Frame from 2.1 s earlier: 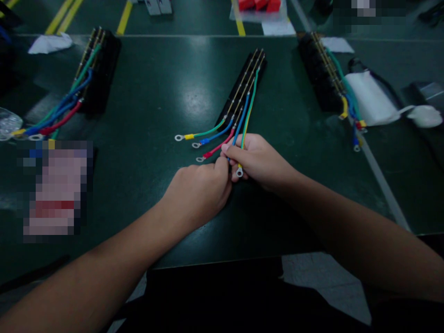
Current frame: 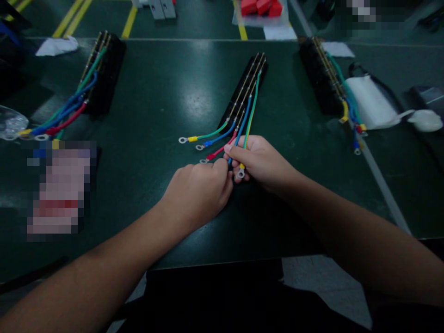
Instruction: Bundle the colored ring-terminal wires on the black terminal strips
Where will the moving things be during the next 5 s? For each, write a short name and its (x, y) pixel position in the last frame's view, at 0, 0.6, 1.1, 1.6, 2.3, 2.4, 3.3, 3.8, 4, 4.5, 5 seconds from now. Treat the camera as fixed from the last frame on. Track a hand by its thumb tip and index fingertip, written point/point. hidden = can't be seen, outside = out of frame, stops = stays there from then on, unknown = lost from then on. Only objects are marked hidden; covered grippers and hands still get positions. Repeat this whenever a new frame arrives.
left hand: (228, 174)/(220, 176) (227, 171)/(222, 168) (229, 173)/(223, 165) (227, 175)/(224, 163) (226, 177)/(224, 165) (227, 178)/(225, 164) (227, 176)/(224, 167) (227, 178)/(222, 172) (228, 178)/(223, 171) (230, 180)/(224, 170) (226, 178)/(221, 175)

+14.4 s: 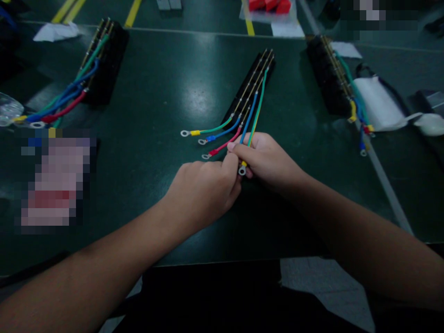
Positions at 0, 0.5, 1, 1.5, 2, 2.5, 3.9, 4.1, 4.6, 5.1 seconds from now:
left hand: (234, 176)/(226, 167) (234, 176)/(226, 163) (234, 177)/(227, 161) (235, 177)/(226, 162) (235, 177)/(227, 162) (232, 180)/(226, 169) (228, 173)/(221, 175) (228, 173)/(220, 176) (233, 171)/(222, 162) (229, 167)/(220, 162)

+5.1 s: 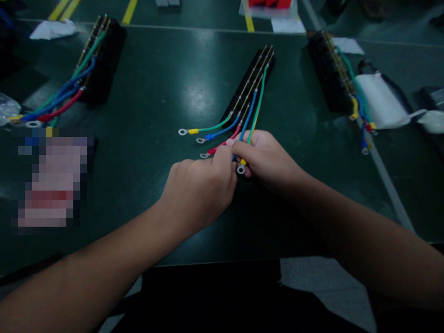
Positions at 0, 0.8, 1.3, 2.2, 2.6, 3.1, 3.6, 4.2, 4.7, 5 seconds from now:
left hand: (228, 166)/(219, 161) (228, 170)/(222, 160) (231, 173)/(230, 156) (233, 179)/(228, 164) (231, 182)/(227, 166) (233, 178)/(225, 164) (228, 174)/(224, 165) (229, 167)/(222, 162) stops

